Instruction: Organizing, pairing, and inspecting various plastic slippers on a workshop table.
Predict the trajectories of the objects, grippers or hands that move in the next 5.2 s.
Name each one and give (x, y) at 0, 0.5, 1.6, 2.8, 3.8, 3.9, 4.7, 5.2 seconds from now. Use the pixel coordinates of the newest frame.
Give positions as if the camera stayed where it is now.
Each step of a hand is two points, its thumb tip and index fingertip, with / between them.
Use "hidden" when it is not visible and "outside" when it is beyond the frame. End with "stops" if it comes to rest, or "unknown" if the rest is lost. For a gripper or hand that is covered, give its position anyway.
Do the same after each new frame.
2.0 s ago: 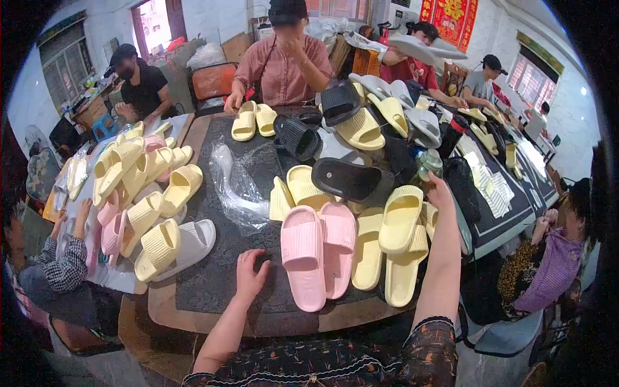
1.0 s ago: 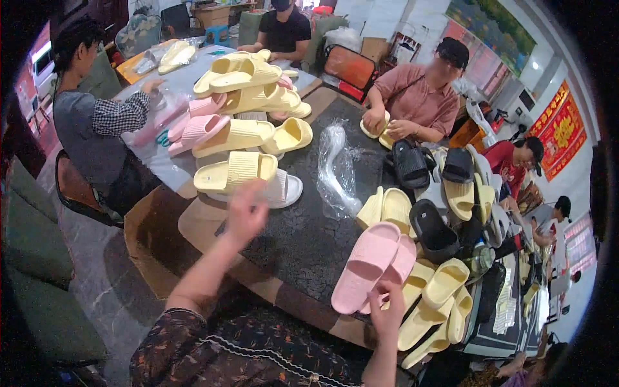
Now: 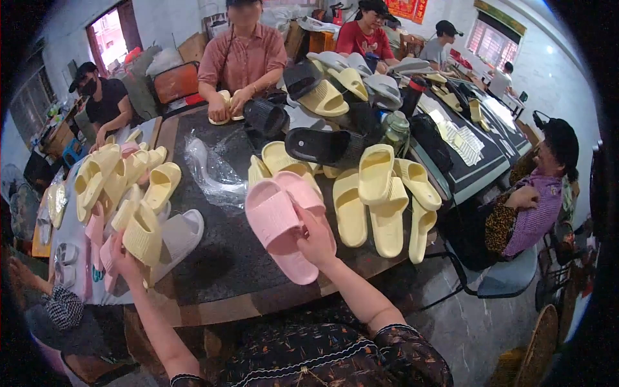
pair of pink slippers: (285, 223) (371, 134) (448, 117) stops
pair of yellow slippers: (138, 227) (235, 243) (267, 268) (271, 275) stops
left hand: (127, 244)/(122, 231) (211, 259)/(208, 245) (249, 282)/(230, 268) (244, 218)/(241, 216) (255, 223)/(253, 219) stops
right hand: (300, 233)/(299, 205) (399, 152)/(400, 120) (288, 257)/(270, 245) (258, 228)/(258, 221) (264, 220)/(265, 220) stops

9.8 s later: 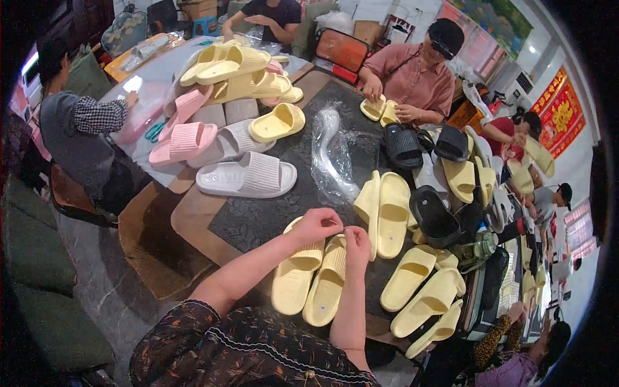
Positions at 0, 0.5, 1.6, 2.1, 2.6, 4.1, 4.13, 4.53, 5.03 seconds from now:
left hand: (341, 229)/(339, 225) (336, 224)/(335, 222) (330, 220)/(329, 218) (331, 223)/(330, 220) (333, 227)/(331, 224) (331, 221)/(331, 219) (332, 224)/(332, 222) (332, 211)/(331, 210) (327, 209)/(326, 197)
right hand: (347, 230)/(347, 229) (345, 228)/(344, 228) (342, 227)/(342, 227) (344, 228)/(343, 227) (341, 228)/(340, 228) (345, 228)/(344, 228) (343, 229)/(342, 228) (345, 228)/(348, 225) (313, 285)/(327, 281)

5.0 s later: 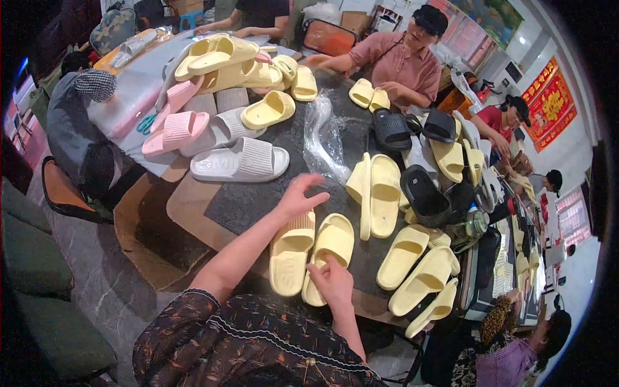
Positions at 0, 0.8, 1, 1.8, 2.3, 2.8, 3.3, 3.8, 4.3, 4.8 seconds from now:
pair of yellow slippers: (308, 256) (310, 253) (338, 255) (442, 256) stops
pair of light gray slippers: (234, 151) (253, 187) (274, 198) (303, 233) (301, 235) (304, 232) (307, 260) stops
left hand: (321, 191)/(319, 180) (256, 182)/(252, 162) (270, 206)/(269, 182) (290, 256)/(294, 225) (311, 201)/(310, 189) (314, 201)/(307, 187) (325, 225)/(328, 218) (326, 202)/(327, 197) (323, 198)/(325, 193) (328, 208)/(328, 207)
right hand: (310, 266)/(323, 263) (312, 260)/(321, 269) (341, 266)/(348, 274) (451, 252)/(459, 256) (323, 241)/(328, 228) (336, 238)/(347, 224) (340, 281)/(349, 268) (332, 213)/(344, 206) (327, 217)/(330, 215) (347, 213)/(343, 214)

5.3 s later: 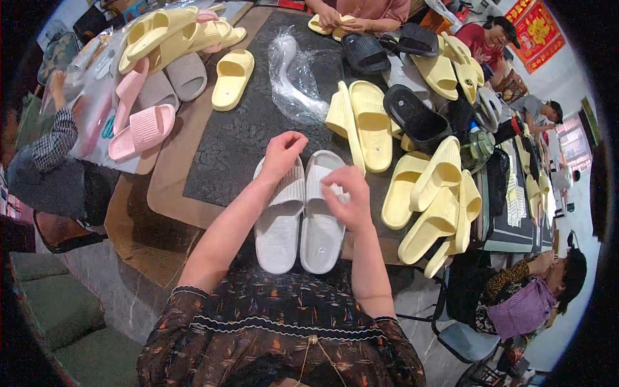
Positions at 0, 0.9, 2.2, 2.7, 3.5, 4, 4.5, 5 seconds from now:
left hand: (304, 140)/(305, 141) (305, 149)/(306, 149) (316, 171)/(317, 171) (302, 165)/(304, 161) (299, 172)/(301, 170) stops
right hand: (328, 183)/(333, 177) (303, 224)/(304, 213) (327, 171)/(328, 169) (318, 159)/(318, 158) (313, 168)/(314, 169) (312, 169)/(314, 170) (312, 169)/(313, 172) (317, 165)/(319, 166)

